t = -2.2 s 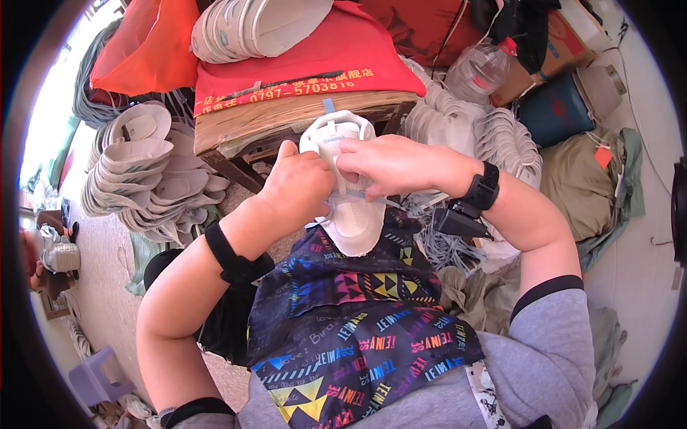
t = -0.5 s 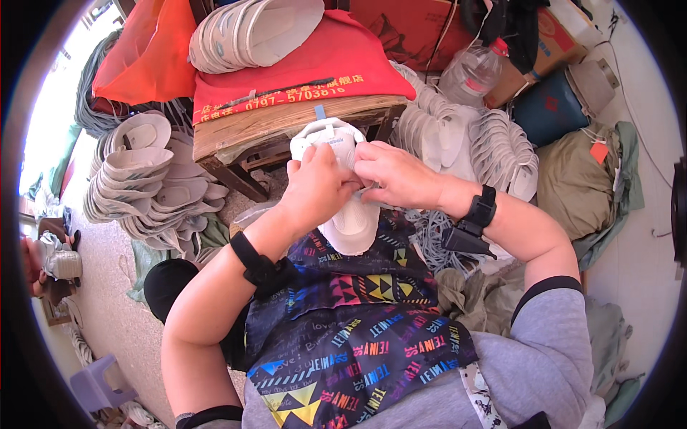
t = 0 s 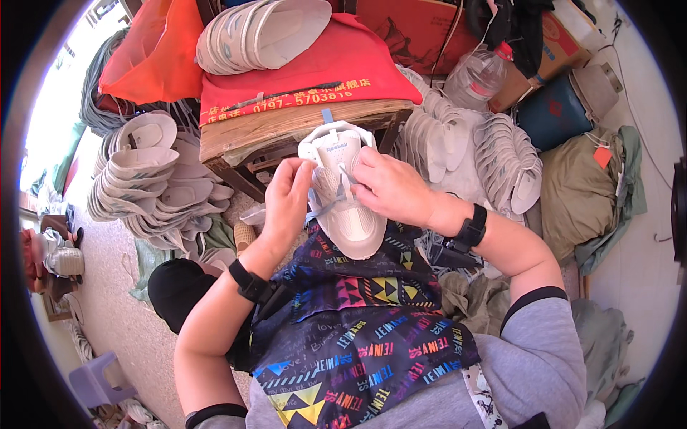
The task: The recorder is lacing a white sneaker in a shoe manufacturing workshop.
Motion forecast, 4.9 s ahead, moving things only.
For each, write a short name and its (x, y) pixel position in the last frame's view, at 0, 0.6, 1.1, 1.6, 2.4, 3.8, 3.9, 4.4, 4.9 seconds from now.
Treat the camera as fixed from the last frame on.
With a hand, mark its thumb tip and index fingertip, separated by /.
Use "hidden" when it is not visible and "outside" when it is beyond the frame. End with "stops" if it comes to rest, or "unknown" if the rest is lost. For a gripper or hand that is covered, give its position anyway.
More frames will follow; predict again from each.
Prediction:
light blue shoelace: (333, 201) (347, 202) (325, 190) (430, 245) (333, 192) (318, 193) (313, 189) (313, 160) (295, 147)
left hand: (318, 168)/(320, 164) (340, 203)/(337, 203) (306, 165)/(320, 163) (402, 282)/(412, 286) (320, 222)/(303, 218) (268, 156)/(271, 177) (265, 136)/(267, 159) (252, 85)/(242, 125) (121, 5)/(76, 82)
right hand: (356, 191)/(362, 182) (357, 201)/(359, 207) (349, 160)/(333, 150) unknown

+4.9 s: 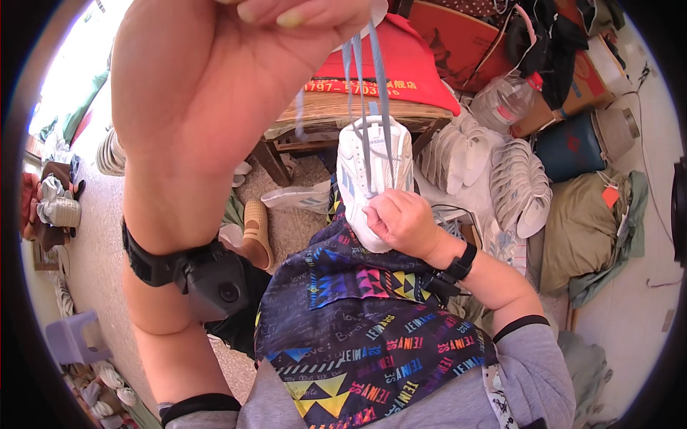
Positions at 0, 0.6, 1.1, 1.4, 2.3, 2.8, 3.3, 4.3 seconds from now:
light blue shoelace: (370, 129) (374, 173) (374, 191) (380, 188) (379, 193) (374, 195) (376, 189) (395, 179)
left hand: outside (188, 109)/(198, 102) (88, 199)/(92, 190) (120, 164)/(124, 154) (356, 196)/(355, 202) (351, 195)/(352, 206) (353, 192)/(352, 182) (391, 180)/(384, 182)
right hand: (370, 212)/(380, 212) (454, 101)/(452, 118) (552, 155)/(550, 150) (572, 184)/(567, 183) (411, 196)/(411, 198) (407, 192)/(412, 200) (409, 189)/(411, 180) (396, 173)/(402, 177)

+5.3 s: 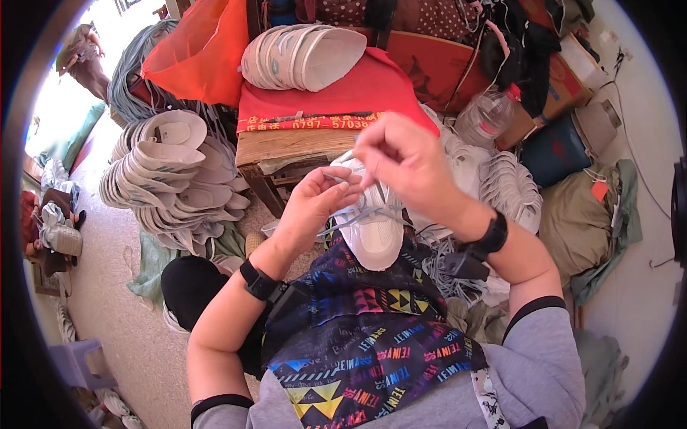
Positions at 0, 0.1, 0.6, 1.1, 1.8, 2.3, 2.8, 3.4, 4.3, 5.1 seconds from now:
light blue shoelace: (367, 211) (367, 212) (368, 213) (442, 248) (370, 209) (378, 205) (357, 190) (372, 199) (371, 204) (370, 205)
left hand: (345, 183)/(352, 172) (345, 182)/(353, 168) (346, 180)/(342, 147) (427, 274)/(425, 286) (330, 133)/(348, 168) (332, 113)/(356, 149) (336, 125)/(358, 157) (331, 129)/(353, 155) (359, 215)/(356, 208) (241, 161)/(252, 173)
right hand: (363, 158)/(364, 159) (358, 146)/(356, 145) (354, 162)/(349, 161) outside (393, 225)/(397, 217) (388, 241)/(388, 230) (362, 224)/(366, 214) (380, 190)/(380, 202) (505, 107)/(503, 107) (535, 103)/(529, 100)

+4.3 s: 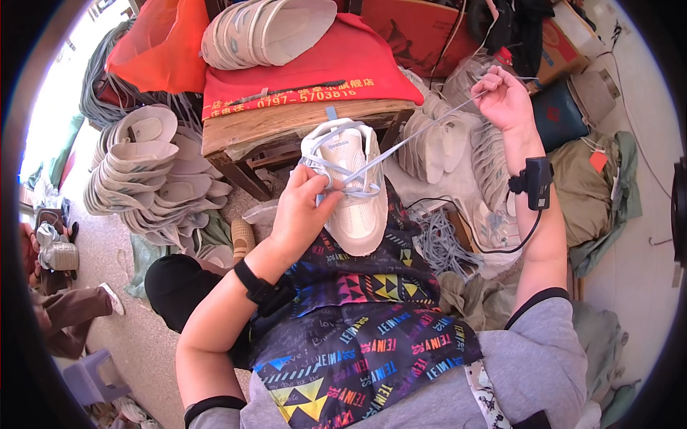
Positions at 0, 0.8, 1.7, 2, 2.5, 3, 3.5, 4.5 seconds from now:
light blue shoelace: (350, 180) (348, 182) (351, 184) (348, 183) (342, 185) (330, 192) (340, 191) (348, 190)
left hand: (338, 194)/(334, 186) (208, 149)/(220, 160) (304, 188)/(298, 184) (256, 189)/(254, 184) (151, 188)/(158, 178) (86, 238)/(83, 230) (246, 185)/(252, 177) (323, 191)/(319, 197)
right hand: (497, 69)/(495, 68) (530, 66)/(524, 63) (552, 67)/(545, 64) (575, 81)/(571, 76) (546, 117)/(541, 115) (371, 176)/(370, 179) (376, 177)/(380, 183) (373, 177)/(383, 183)

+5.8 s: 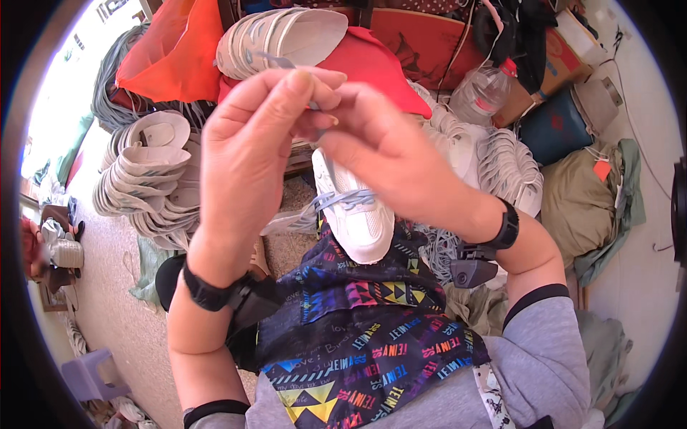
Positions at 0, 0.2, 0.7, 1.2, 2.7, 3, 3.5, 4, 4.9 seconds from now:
light blue shoelace: (346, 198) (351, 195) (360, 189) (347, 195) (352, 200) (352, 199) (354, 194) (353, 197) (355, 199)
left hand: (288, 84)/(321, 90) (221, 125)/(235, 119) (98, 218)/(102, 210) (276, 180)/(285, 179) (329, 206)/(321, 201) (333, 203)/(325, 203) (296, 187)/(293, 190) (309, 186)/(311, 180) (330, 194)/(327, 195)
right hand: (338, 113)/(329, 97) (395, 101)/(383, 102) (592, 91)/(594, 97) (379, 191)/(372, 185) (378, 196)/(367, 187) (375, 198)/(370, 189) (386, 197)/(385, 188) (384, 187)/(388, 187) (379, 182)/(380, 173)

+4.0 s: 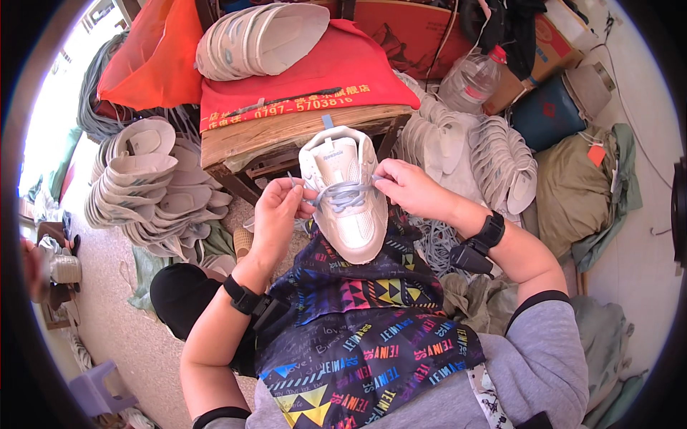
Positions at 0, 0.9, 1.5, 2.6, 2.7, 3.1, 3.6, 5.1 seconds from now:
light blue shoelace: (343, 194) (345, 196) (342, 196) (325, 201) (323, 200) (330, 199) (349, 193) (348, 194)
left hand: (298, 185)/(300, 179) (319, 192)/(316, 194) (324, 186)/(318, 186) (269, 180)/(279, 171) (276, 183)/(283, 175) (305, 193)/(305, 193) (330, 179)/(322, 177) (329, 171)/(322, 171)
right hand: (375, 182)/(379, 182) (369, 177)/(370, 168) (361, 180)/(364, 175) (345, 173)/(340, 158) (340, 174)/(333, 156) (327, 163)/(322, 145) (330, 154)/(328, 148) (373, 172)/(375, 167)

